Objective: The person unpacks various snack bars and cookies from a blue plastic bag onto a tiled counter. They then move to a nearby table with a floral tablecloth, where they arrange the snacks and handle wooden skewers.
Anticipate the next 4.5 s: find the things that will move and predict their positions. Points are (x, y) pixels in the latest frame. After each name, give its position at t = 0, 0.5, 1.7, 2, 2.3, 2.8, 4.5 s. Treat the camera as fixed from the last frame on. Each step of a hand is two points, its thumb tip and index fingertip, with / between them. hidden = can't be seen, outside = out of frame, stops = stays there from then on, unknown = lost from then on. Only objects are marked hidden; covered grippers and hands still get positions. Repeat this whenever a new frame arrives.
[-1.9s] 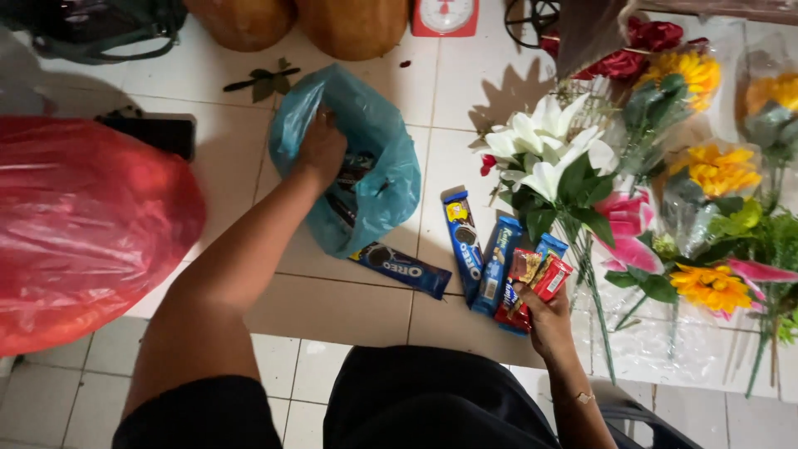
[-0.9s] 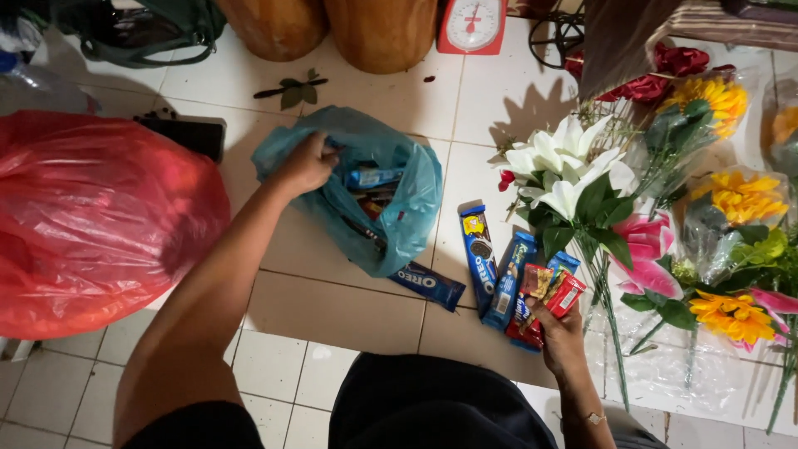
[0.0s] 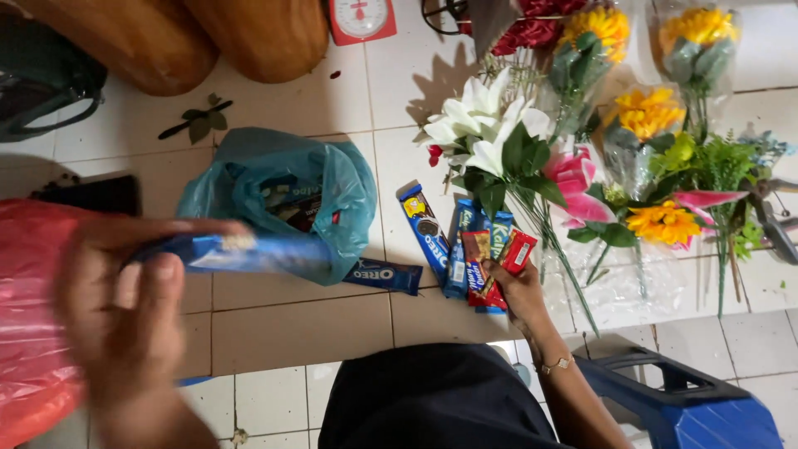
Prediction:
blue Kalpa wafer bar: (461, 249) (461, 249) (535, 273) (647, 350) (713, 437) outside outside
blue Kalpa wafer bar: (497, 243) (501, 239) (547, 280) (658, 358) hidden hidden hidden
blue Kalpa wafer bar: (237, 253) (452, 245) (555, 279) (665, 359) outside outside outside
red chocolate bar: (512, 259) (514, 258) (564, 307) (668, 387) outside outside hidden
left hand: (181, 262)/(194, 230) (439, 225)/(418, 218) (477, 281)/(476, 262) (420, 266)/(434, 249) (576, 338)/(589, 321) outside outside
right hand: (477, 262)/(495, 249) (483, 259)/(498, 243) (545, 296)/(551, 272) (670, 390)/(652, 347) outside/(691, 446) outside outside

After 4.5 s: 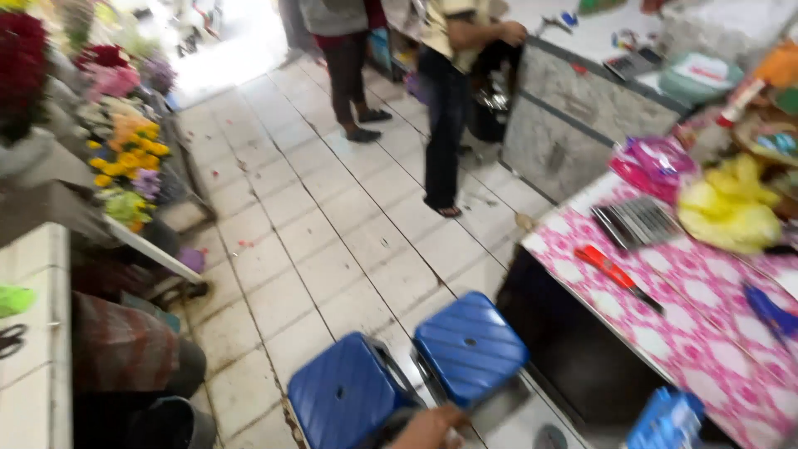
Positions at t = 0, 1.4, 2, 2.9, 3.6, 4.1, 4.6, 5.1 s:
blue Kalpa wafer bar: (648, 422) (767, 288) (719, 231) (709, 204) (709, 204) (709, 203) (705, 190) (720, 167)
blue Kalpa wafer bar: hidden (768, 297) (727, 247) (714, 240) (714, 240) (714, 240) (714, 240) hidden
blue Kalpa wafer bar: (677, 422) (753, 309) (712, 259) (721, 263) (725, 295) (717, 284) (720, 268) (729, 228)
red chocolate bar: hidden outside (752, 240) (716, 220) stops
red utility knife: (615, 276) (615, 276) (610, 279) (598, 264) (577, 248) (569, 234) stops
silver desk calculator: (636, 222) (636, 222) (636, 222) (632, 193) stops
left hand: (462, 435)/(472, 424) (709, 329)/(699, 315) (590, 279)/(596, 261) (597, 199)/(590, 198) (556, 256)/(557, 241) (654, 260)/(646, 240) (670, 238)/(660, 242) (693, 214)/(691, 216)
right hand: (630, 388)/(634, 367) (734, 314)/(748, 304) (695, 264)/(736, 260) (714, 272)/(739, 260) (729, 298)/(752, 286) (724, 284)/(744, 275) (728, 271)/(743, 262) (730, 238)/(731, 234)

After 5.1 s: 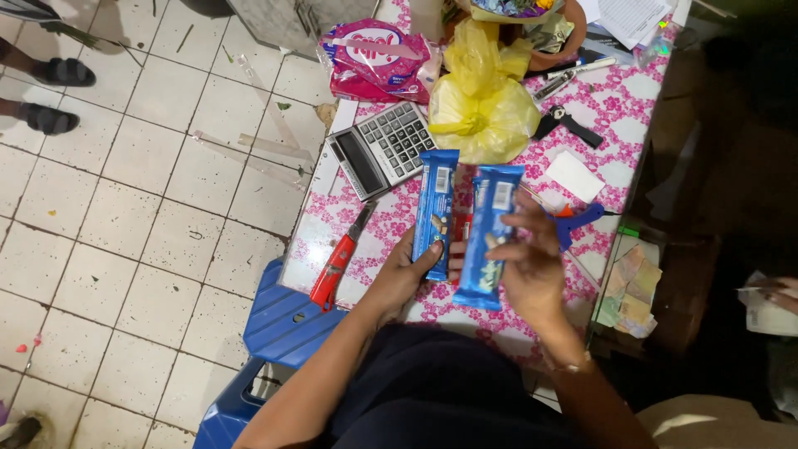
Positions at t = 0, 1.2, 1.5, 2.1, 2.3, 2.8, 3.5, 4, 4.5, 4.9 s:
blue Kalpa wafer bar: (434, 215) (398, 240) (401, 237) (403, 230) (394, 238) (388, 240) (382, 238) stops
blue Kalpa wafer bar: hidden (488, 219) (490, 219) (459, 258) (428, 250) (435, 251) stops
blue Kalpa wafer bar: (487, 236) (423, 248) (428, 244) (430, 239) (411, 244) (409, 246) (408, 235) stops
red chocolate bar: (464, 237) (464, 237) (464, 237) (458, 240) (457, 241) (454, 243) (465, 245) (440, 212) (450, 205) (444, 199)
red and gold chocolate bar: (479, 247) (479, 247) (479, 247) (474, 244) (473, 243) (470, 241) (487, 260) (520, 243) (493, 224) (505, 208)
left hand: (443, 239)/(445, 225) (417, 274)/(405, 257) (424, 271)/(412, 254) (423, 268)/(410, 247) (412, 272)/(400, 254) (407, 276)/(382, 247) (452, 239)/(440, 221) (428, 233)/(419, 229) (443, 230)/(435, 234) (439, 227)/(428, 234)
right hand: (494, 244)/(490, 255) (487, 249)/(503, 230) (476, 248)/(494, 232) (476, 242)/(455, 243) (443, 239)/(423, 237) (447, 260)/(469, 227) (462, 266)/(471, 237) (525, 217)/(527, 216) (503, 221)/(511, 203) (509, 225)/(516, 205)

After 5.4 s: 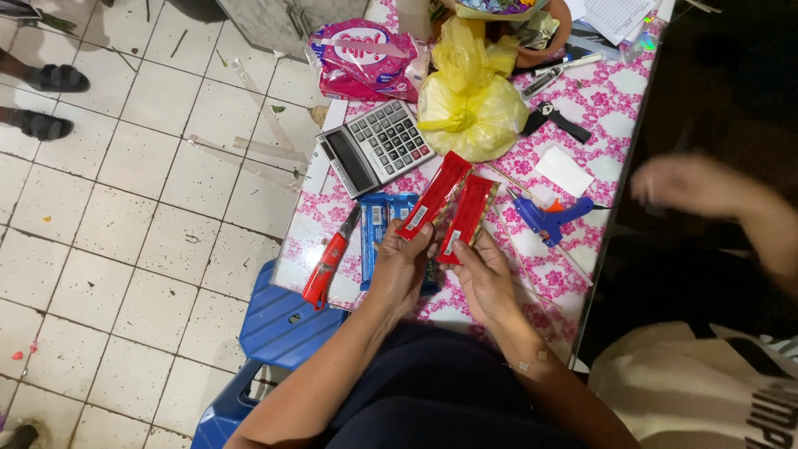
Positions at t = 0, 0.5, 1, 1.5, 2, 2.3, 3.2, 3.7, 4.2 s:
blue Kalpa wafer bar: (425, 247) (425, 247) (425, 247) (425, 247) (425, 247) (425, 247) (425, 247) (440, 253) (444, 248)
red chocolate bar: (434, 196) (443, 221) (464, 232) (467, 239) stops
red and gold chocolate bar: (466, 220) (469, 217) (474, 231) (487, 244) stops
blue hot glue gun: (549, 218) (549, 218) (549, 218) (537, 220) outside outside (579, 225) stops
pair of wooden skewers: (514, 256) (514, 256) (514, 256) (514, 256) (514, 256) (514, 256) (514, 256) (496, 284) (552, 327)
left hand: (429, 225)/(416, 233) (446, 244)/(432, 254) (427, 295)/(429, 255) (428, 291)/(429, 257) (434, 295)/(434, 260) (438, 300)/(431, 265) (459, 313)/(439, 281) (444, 323)/(445, 290) (482, 298)/(490, 265)
right hand: (452, 239)/(453, 232) (451, 238)/(452, 230) (454, 257)/(469, 235) (562, 235)/(546, 207) (768, 247)/(737, 231) (706, 279)/(711, 288) (537, 272)/(536, 255) (507, 305)/(503, 296) (544, 331)/(536, 311)

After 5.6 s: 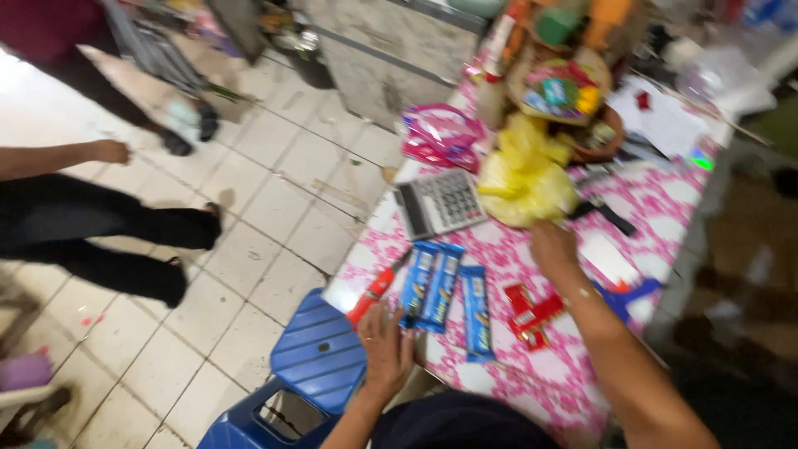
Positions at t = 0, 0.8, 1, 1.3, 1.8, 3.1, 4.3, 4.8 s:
wooden skewer: hidden hidden hidden (553, 298) (486, 286) (319, 262) (553, 243) (572, 211)
pair of wooden skewers: hidden hidden hidden hidden hidden (568, 379) (569, 232) (585, 212)
left hand: (410, 333)/(402, 309) (397, 320)/(390, 301) (384, 314)/(376, 294) (358, 296)/(348, 279) (490, 302)/(495, 291) (325, 264)/(329, 265) (530, 254)/(536, 251) (522, 263)/(530, 260)
right hand: (539, 236)/(534, 234) (520, 240)/(523, 236) (521, 252)/(523, 246) (549, 295)/(546, 288) (505, 340)/(497, 325) (526, 372)/(519, 373) (547, 246)/(541, 243) (547, 243)/(546, 235)

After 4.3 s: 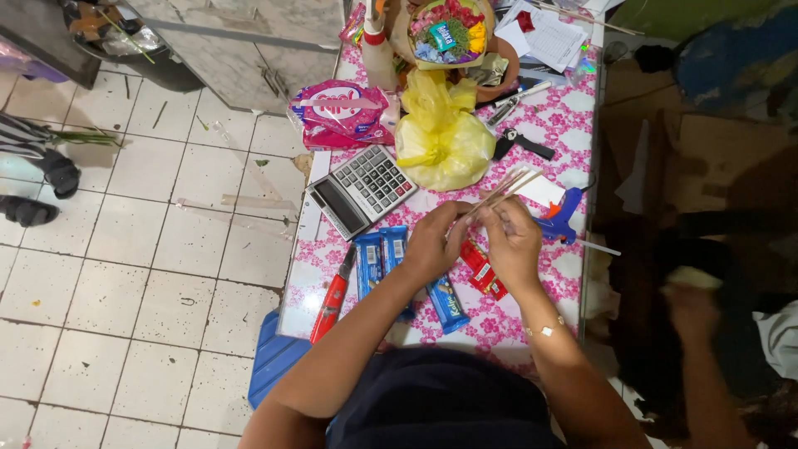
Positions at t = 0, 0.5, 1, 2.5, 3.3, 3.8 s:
wooden skewer: (489, 200) (498, 164) (483, 167) (461, 168) (472, 179) (490, 191)
pair of wooden skewers: (505, 195) (513, 175) (514, 183) (495, 199) (501, 203) (502, 200)
left hand: (471, 218)/(476, 213) (467, 233)/(474, 227) (453, 232)/(457, 226) (438, 237)/(445, 233) (451, 242)/(457, 236) (458, 248)/(466, 244)

